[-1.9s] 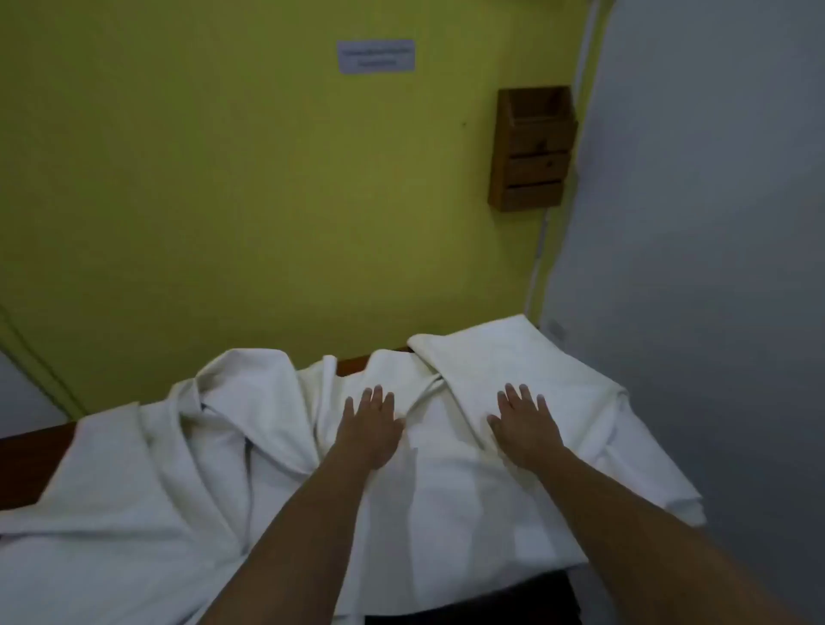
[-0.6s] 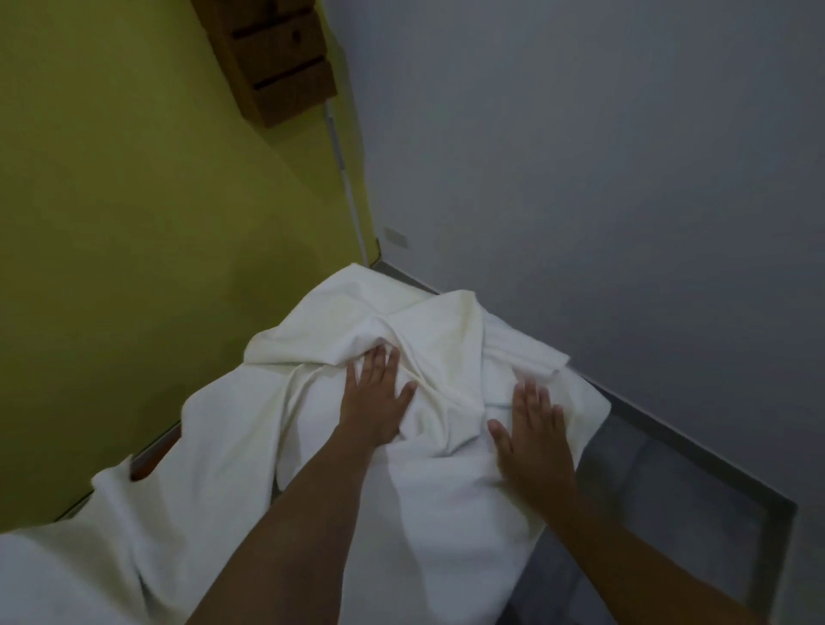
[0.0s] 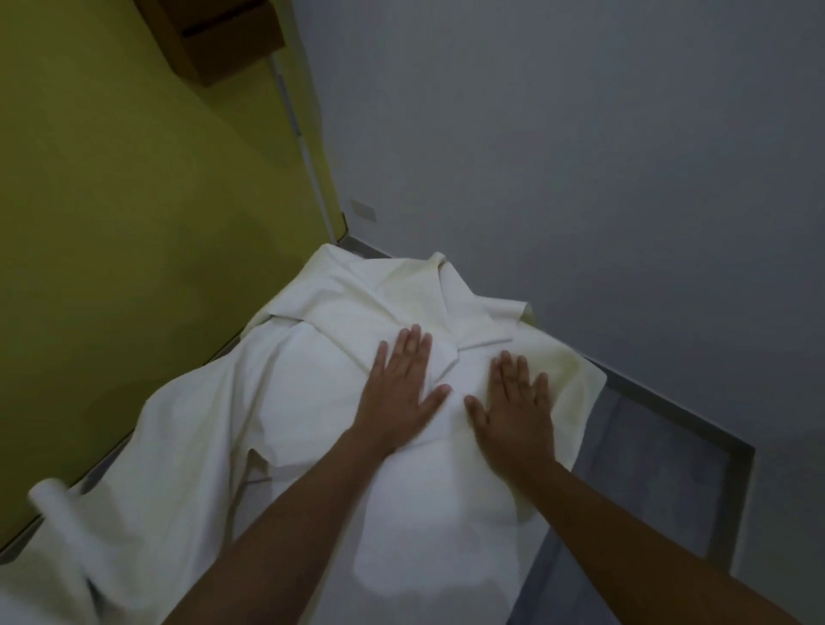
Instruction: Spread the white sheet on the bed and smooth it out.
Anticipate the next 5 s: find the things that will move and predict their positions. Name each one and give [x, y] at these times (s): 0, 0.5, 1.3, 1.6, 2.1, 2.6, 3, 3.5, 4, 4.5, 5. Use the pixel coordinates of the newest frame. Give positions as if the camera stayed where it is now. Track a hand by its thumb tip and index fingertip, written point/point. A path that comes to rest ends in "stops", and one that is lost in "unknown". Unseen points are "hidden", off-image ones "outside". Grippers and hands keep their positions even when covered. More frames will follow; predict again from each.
white sheet: [322, 425] [370, 440] [399, 464] [396, 467] [391, 461] [380, 463] [323, 430] [356, 447] [359, 437] [313, 411] [341, 417]
left hand: [441, 381]/[420, 334] [387, 304]/[377, 276] [443, 326]/[418, 295] [442, 317]/[417, 287] [444, 313]/[415, 288] [428, 313]/[409, 287] [430, 324]/[406, 300] [375, 281]/[351, 260] [377, 268]/[365, 256] [451, 307]/[425, 289] [535, 327]/[508, 311]
right hand: [473, 395]/[500, 354] [528, 382]/[555, 345] [617, 360]/[606, 347] [576, 348]/[576, 337] [592, 363]/[586, 346] [571, 341]/[597, 335] [513, 344]/[530, 319] [518, 330]/[541, 315] [519, 334]/[538, 317] [549, 354]/[557, 341] [593, 342]/[582, 348]

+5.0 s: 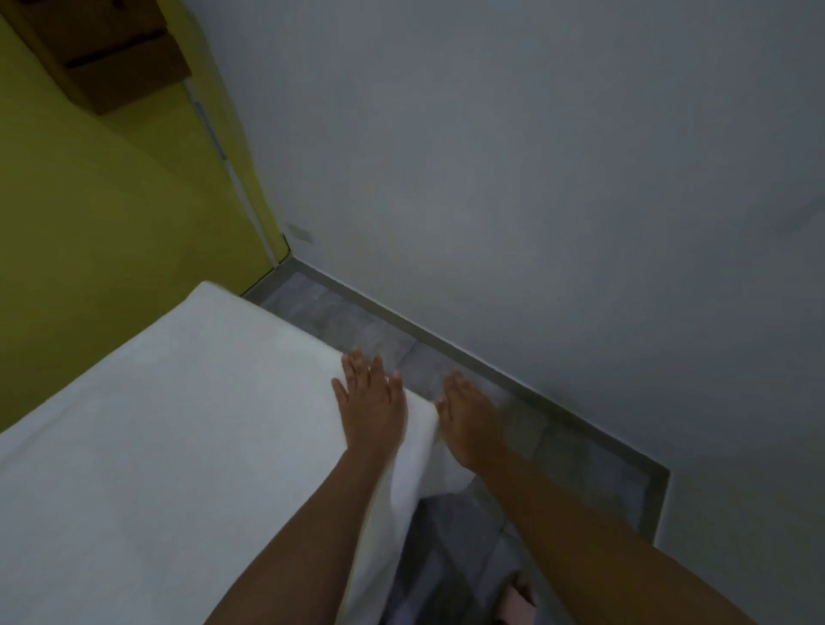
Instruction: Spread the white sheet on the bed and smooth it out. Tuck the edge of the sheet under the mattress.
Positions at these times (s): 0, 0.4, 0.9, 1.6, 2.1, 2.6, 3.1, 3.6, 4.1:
white sheet: [206, 464] [189, 474] stops
left hand: [390, 374]/[373, 355] [442, 366]/[416, 349] [422, 334]/[407, 338] [339, 292]/[318, 295] [272, 262]/[251, 270] [165, 267]/[146, 280] [22, 326]/[9, 351] outside outside
right hand: [442, 390]/[447, 391] [505, 367]/[504, 352] [453, 308]/[452, 295] [360, 271]/[357, 267] [289, 245]/[284, 245] [182, 235]/[181, 233] [23, 290]/[27, 297] outside outside

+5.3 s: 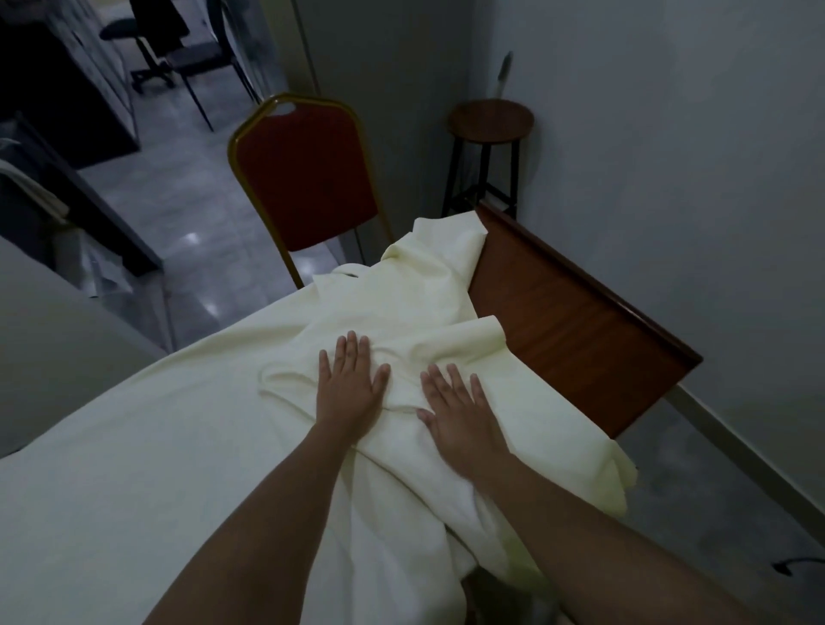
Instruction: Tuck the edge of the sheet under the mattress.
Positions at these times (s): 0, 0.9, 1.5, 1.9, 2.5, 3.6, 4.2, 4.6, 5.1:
white sheet: [258, 445] [339, 410] [348, 398] [368, 373] [442, 385] [463, 363] [488, 357] [477, 355] [483, 362]
left hand: [384, 365]/[361, 334] [480, 352]/[462, 319] [488, 353]/[464, 321] [488, 308]/[465, 283] [507, 256]/[495, 230] [526, 217]/[514, 202] [559, 226]/[535, 203] [535, 217]/[511, 201] [557, 232]/[538, 215]
right hand: [424, 415]/[431, 390] [594, 362]/[606, 325] [612, 345]/[626, 333] [639, 322]/[629, 301] [569, 282]/[585, 262] [593, 277]/[601, 265] [614, 282]/[622, 275] [603, 280]/[609, 277] [649, 312]/[658, 313]

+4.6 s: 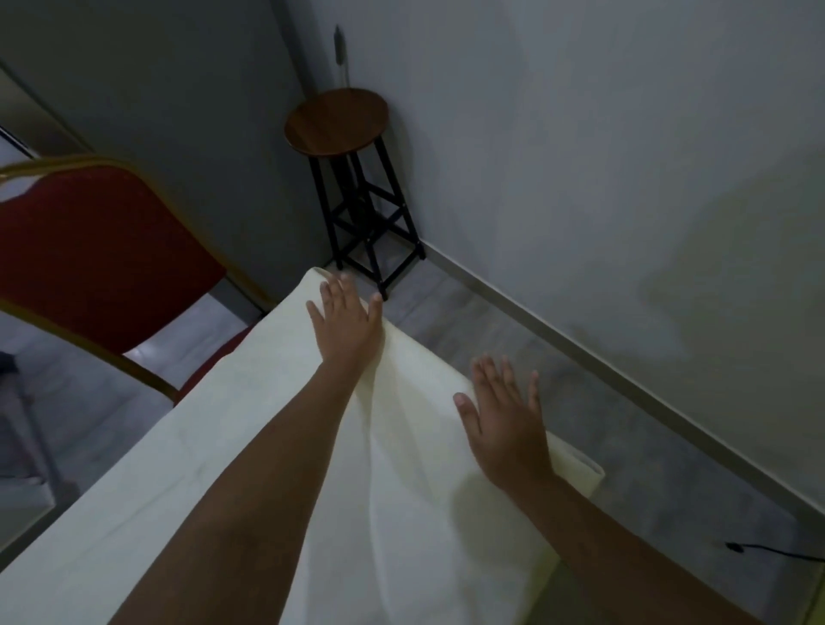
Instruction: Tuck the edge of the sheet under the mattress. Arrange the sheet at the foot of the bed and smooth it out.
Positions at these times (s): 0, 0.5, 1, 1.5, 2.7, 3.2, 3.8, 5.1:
white sheet: [342, 496] [344, 520] [264, 547] [287, 591] [275, 506] [275, 506] [255, 476] [271, 477]
left hand: [373, 295]/[342, 274] [405, 309]/[381, 282] [495, 396]/[476, 357] [491, 386]/[459, 355] [369, 278]/[331, 274] [321, 265]/[286, 276] [303, 269]/[278, 286] [309, 248]/[287, 263]
right hand: [462, 391]/[478, 365] [525, 430]/[544, 406] [546, 475]/[555, 428] [579, 476]/[552, 423] [454, 270]/[439, 257] [362, 266]/[336, 260] [339, 272]/[336, 273] [372, 279]/[378, 283]

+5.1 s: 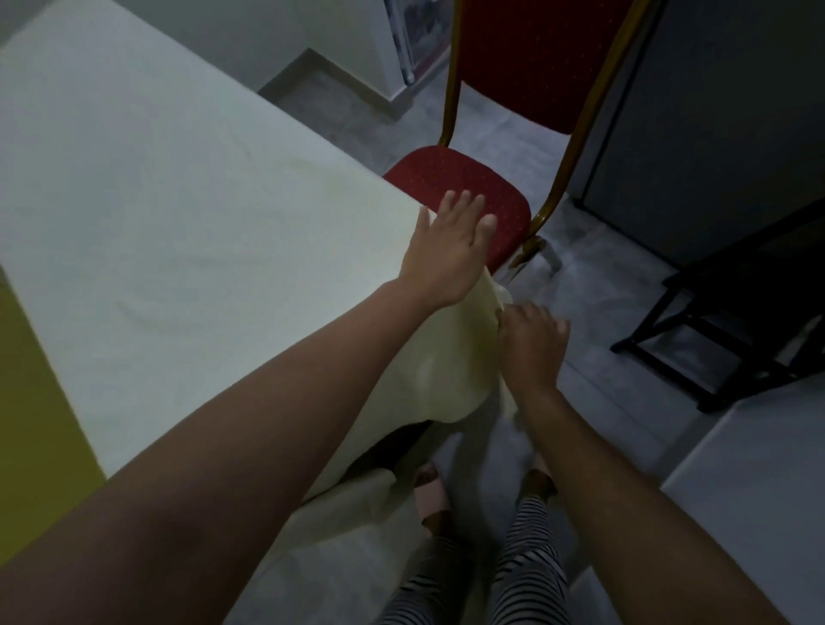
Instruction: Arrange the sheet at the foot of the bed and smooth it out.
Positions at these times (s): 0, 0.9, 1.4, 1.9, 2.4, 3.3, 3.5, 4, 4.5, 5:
white sheet: [206, 238] [226, 274] [203, 278] [179, 281] [179, 281] [163, 317] [158, 322] [173, 311] [176, 316] [193, 293]
left hand: [485, 217]/[476, 194] [459, 213]/[458, 200] [463, 218]/[455, 187] [364, 292]/[362, 250] [354, 340]/[353, 299] [204, 462]/[218, 417] [203, 463]/[219, 416] [214, 457]/[226, 411] [216, 452]/[229, 407] [181, 465]/[197, 417]
right hand: [511, 320]/[506, 330] [504, 304]/[492, 315] unknown

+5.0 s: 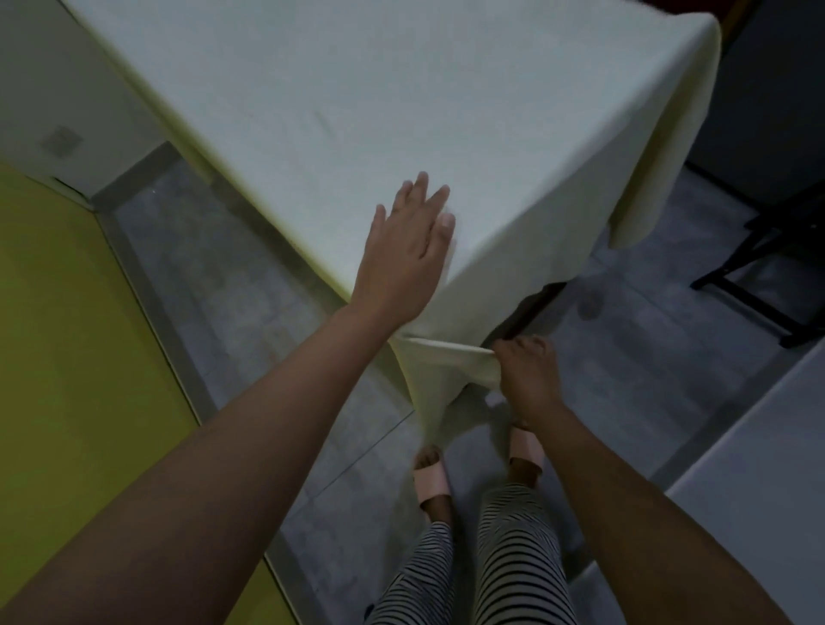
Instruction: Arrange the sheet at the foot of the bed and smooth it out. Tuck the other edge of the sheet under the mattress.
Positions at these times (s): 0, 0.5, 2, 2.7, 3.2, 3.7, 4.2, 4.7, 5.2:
white sheet: [387, 103] outside stops
left hand: [444, 212]/[442, 182] [319, 284]/[315, 254] [16, 224]/[34, 230] outside outside outside outside outside outside
right hand: [504, 406]/[502, 371] [487, 441]/[482, 411] [97, 195]/[115, 175] outside/[14, 55] outside outside outside outside outside

